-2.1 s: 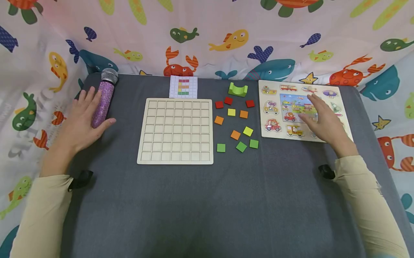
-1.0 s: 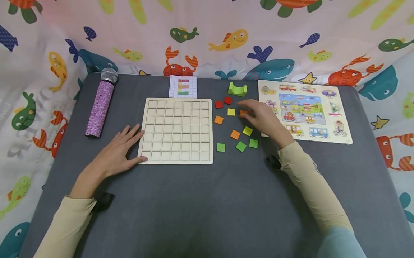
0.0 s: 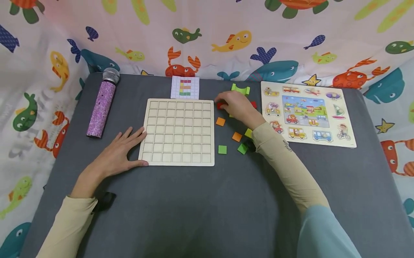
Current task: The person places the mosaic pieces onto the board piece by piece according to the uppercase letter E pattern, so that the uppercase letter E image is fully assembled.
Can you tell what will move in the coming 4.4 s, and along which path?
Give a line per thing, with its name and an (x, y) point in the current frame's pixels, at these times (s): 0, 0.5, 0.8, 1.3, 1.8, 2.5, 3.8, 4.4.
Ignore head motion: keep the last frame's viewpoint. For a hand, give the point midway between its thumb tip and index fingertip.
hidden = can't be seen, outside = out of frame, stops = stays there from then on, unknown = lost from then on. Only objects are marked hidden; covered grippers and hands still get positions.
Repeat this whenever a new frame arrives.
red square tile: (220, 105) (220, 107) (216, 106) (191, 108) (171, 110) stops
right hand: (220, 104) (219, 105) (214, 104) (189, 105) (170, 107) (169, 110) (230, 102) (222, 100)

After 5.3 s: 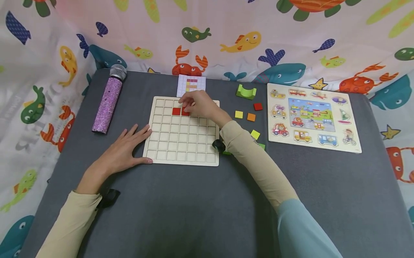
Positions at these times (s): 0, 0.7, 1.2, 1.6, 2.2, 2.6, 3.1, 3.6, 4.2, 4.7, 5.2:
red square tile: (258, 107) (258, 107) (258, 107) (258, 106) (258, 107) (246, 107) (216, 109) (195, 111) stops
right hand: (184, 108) (192, 106) (239, 104) (256, 105) (257, 105) (246, 102) (216, 104) (193, 107) (192, 109) (194, 107) (227, 105)

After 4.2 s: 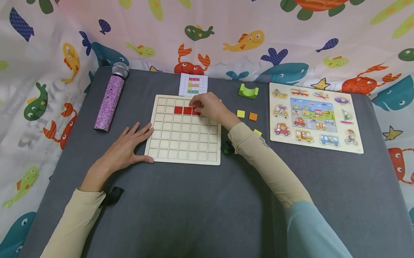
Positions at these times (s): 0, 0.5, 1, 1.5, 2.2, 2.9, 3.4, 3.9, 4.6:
yellow square tile: (241, 113) (241, 113) (241, 113) (241, 113) (217, 111) (184, 112) (177, 118) stops
right hand: (194, 108) (196, 106) (229, 105) (240, 112) (216, 107) (182, 108) (175, 113) (176, 115) (216, 114)

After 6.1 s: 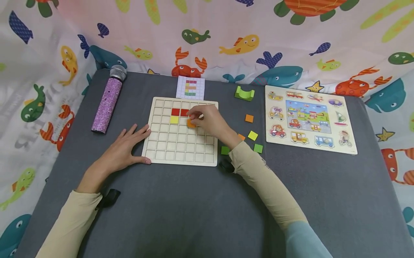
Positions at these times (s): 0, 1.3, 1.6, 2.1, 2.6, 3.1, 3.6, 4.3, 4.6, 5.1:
orange square tile: (191, 124) (173, 128) stops
orange square tile: (249, 118) (249, 118) (249, 118) (249, 118) (250, 118) (245, 120) (218, 117) (183, 128) stops
right hand: (191, 119) (174, 125) (182, 120) (230, 108) (247, 115) (243, 114) (218, 112) (181, 124) stops

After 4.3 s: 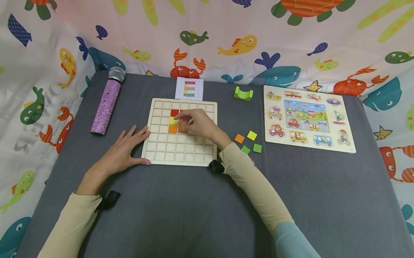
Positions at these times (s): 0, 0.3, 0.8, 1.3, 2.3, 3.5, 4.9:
orange square tile: (239, 138) (239, 138) (239, 138) (239, 139) (238, 139) (192, 130) (191, 130)
right hand: (180, 125) (179, 126) (180, 125) (209, 121) (235, 136) (191, 126) (195, 125)

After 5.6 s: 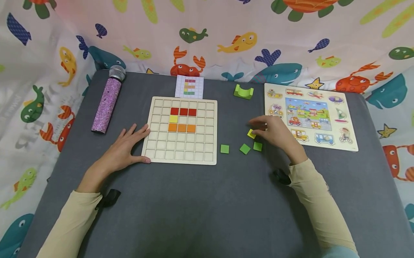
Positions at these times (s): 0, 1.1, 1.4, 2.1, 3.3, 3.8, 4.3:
yellow square tile: (252, 133) (223, 128) (201, 132) (174, 135) stops
right hand: (250, 128) (223, 125) (200, 128) (171, 130) (178, 131) (211, 131) (222, 147)

